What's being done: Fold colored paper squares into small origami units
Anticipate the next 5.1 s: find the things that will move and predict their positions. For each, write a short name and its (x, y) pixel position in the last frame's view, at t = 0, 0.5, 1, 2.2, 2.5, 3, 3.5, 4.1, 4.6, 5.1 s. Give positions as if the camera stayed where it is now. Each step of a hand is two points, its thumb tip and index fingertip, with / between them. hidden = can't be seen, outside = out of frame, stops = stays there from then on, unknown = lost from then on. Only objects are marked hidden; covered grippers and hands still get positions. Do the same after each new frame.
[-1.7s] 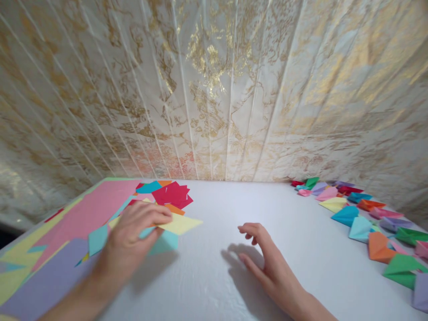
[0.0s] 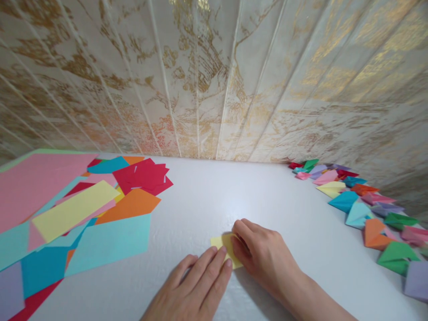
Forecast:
small pale yellow origami paper: (227, 250) (227, 253) (228, 253) (232, 252) (224, 239) (228, 245) (224, 239) (229, 248) stops
left hand: (218, 288)/(229, 266) (218, 288)/(229, 267) (218, 297)/(230, 269) (212, 316)/(209, 262) (236, 294)/(234, 261) (224, 269)/(225, 255) (219, 256)/(223, 260) (209, 300)/(220, 258) (206, 304)/(222, 257) (205, 301)/(220, 257)
right hand: (240, 236)/(238, 246) (238, 238)/(231, 242) (241, 242)/(231, 243) (262, 267)/(230, 243) (256, 284)/(229, 248) (255, 275)/(231, 250) (235, 258)/(227, 259) (229, 239)/(226, 246) (228, 239)/(223, 243) (228, 238)/(223, 243)

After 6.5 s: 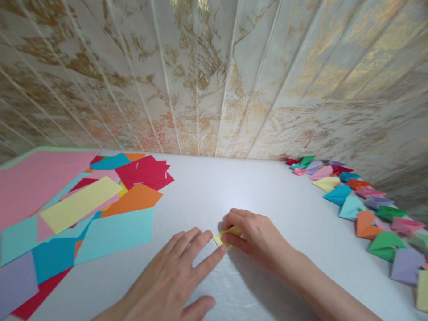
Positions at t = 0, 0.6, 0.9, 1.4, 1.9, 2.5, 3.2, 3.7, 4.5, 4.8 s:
left hand: (203, 287)/(224, 251) (205, 287)/(226, 255) (206, 287)/(226, 255) (214, 288)/(223, 257) (206, 286)/(224, 258) (197, 282)/(220, 250) (212, 288)/(223, 256) (223, 294)/(225, 256) (223, 297)/(229, 252) (226, 310)/(226, 258)
right hand: (227, 235)/(224, 236) (228, 236)/(224, 233) (232, 244)/(221, 226) (232, 243)/(219, 220) (243, 233)/(222, 219) (233, 233)/(230, 247) (230, 236)/(235, 242) (230, 236)/(236, 242) (236, 241)/(232, 237) (235, 245)/(231, 237)

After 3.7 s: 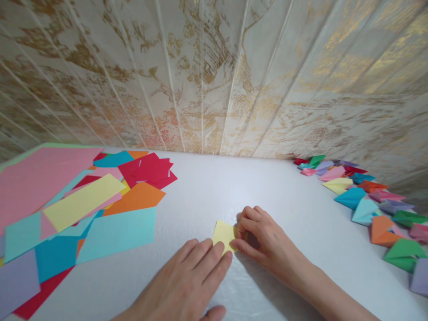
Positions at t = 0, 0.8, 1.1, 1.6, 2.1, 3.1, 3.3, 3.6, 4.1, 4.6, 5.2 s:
small pale yellow origami paper: (225, 237) (227, 237) (227, 236) (221, 238) (222, 243) (225, 239) (225, 239) (225, 239) (217, 240) (229, 245) (224, 250)
left hand: (227, 301)/(230, 259) (228, 304)/(233, 256) (231, 318)/(231, 262) (218, 274)/(229, 256) (216, 263)/(220, 263) (214, 239)/(212, 247) (214, 237)/(212, 246) (215, 237)/(214, 247) (201, 232)/(204, 238) (222, 263)/(226, 250) (222, 276)/(228, 243)
right hand: (234, 238)/(241, 245) (241, 243)/(237, 240) (240, 249)/(236, 240) (246, 242)/(237, 242) (235, 258)/(230, 249) (240, 268)/(224, 275) (240, 270)/(224, 276) (239, 271)/(224, 278) (238, 267)/(217, 272) (249, 248)/(224, 248) (238, 249)/(223, 247)

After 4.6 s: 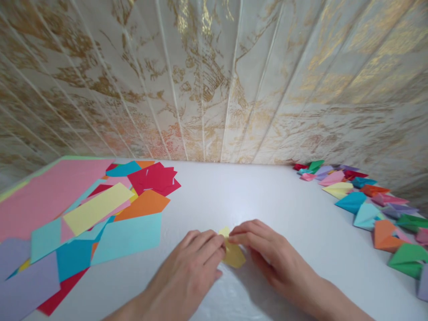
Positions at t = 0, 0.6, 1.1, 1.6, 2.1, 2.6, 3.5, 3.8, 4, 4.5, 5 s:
small pale yellow origami paper: (230, 249) (226, 254) (225, 252) (222, 253) (224, 254) (223, 255) (223, 255) (223, 254) (230, 252) (231, 253) (226, 251)
left hand: (224, 266)/(228, 254) (225, 280)/(229, 247) (216, 261)/(227, 250) (217, 264)/(225, 264) (216, 258)/(224, 265) (211, 252)/(214, 258) (205, 250)/(222, 238) (202, 255)/(221, 244) (208, 253)/(217, 253) (225, 252)/(221, 241) (222, 244)/(218, 254)
right hand: (249, 251)/(225, 251) (239, 253)/(224, 251) (237, 253)/(228, 253) (235, 253)/(235, 262) (234, 259)/(237, 262) (230, 247)/(230, 256) (240, 248)/(227, 241) (233, 258)/(225, 243) (231, 253)/(233, 257) (226, 251)/(232, 254) (225, 245)/(228, 255)

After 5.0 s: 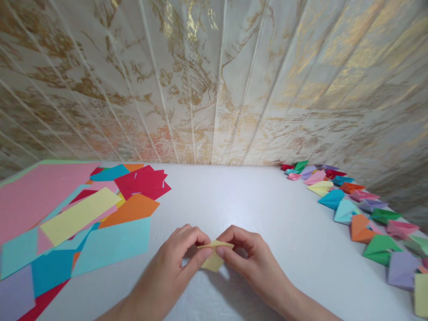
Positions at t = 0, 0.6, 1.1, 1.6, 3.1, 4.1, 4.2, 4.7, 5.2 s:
small pale yellow origami paper: (215, 252) (211, 257) (222, 243) (221, 252) (216, 252) stops
left hand: (210, 246)/(207, 256) (209, 251)/(209, 259) (202, 249)/(212, 233) (208, 273)/(216, 257) (205, 253)/(210, 259) (197, 261)/(214, 258) (197, 261)/(215, 259) (204, 255)/(206, 259) (209, 257)/(206, 259)
right hand: (213, 247)/(216, 257) (221, 255)/(219, 264) (229, 244)/(226, 257) (224, 258)/(219, 255) (221, 244)/(229, 247) (247, 248)/(223, 241) (246, 248)/(222, 245) (223, 255)/(214, 262) (218, 255)/(214, 261)

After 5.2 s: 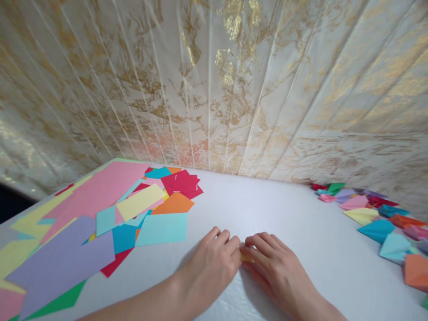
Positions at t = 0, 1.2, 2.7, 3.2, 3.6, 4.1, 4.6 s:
small pale yellow origami paper: (245, 257) (251, 232) (253, 236) (253, 238) (257, 241) (257, 248) (256, 242)
left hand: (236, 258)/(233, 259) (255, 234)/(251, 236) (252, 231)/(248, 239) (251, 231)/(248, 244) (251, 231)/(250, 249) (252, 236)/(252, 253) (257, 240)/(252, 229)
right hand: (246, 257)/(242, 261) (258, 241)/(256, 250) (261, 239)/(254, 222) (256, 238)/(253, 233) (256, 240)/(251, 234) (255, 246)/(251, 237) (268, 242)/(261, 245)

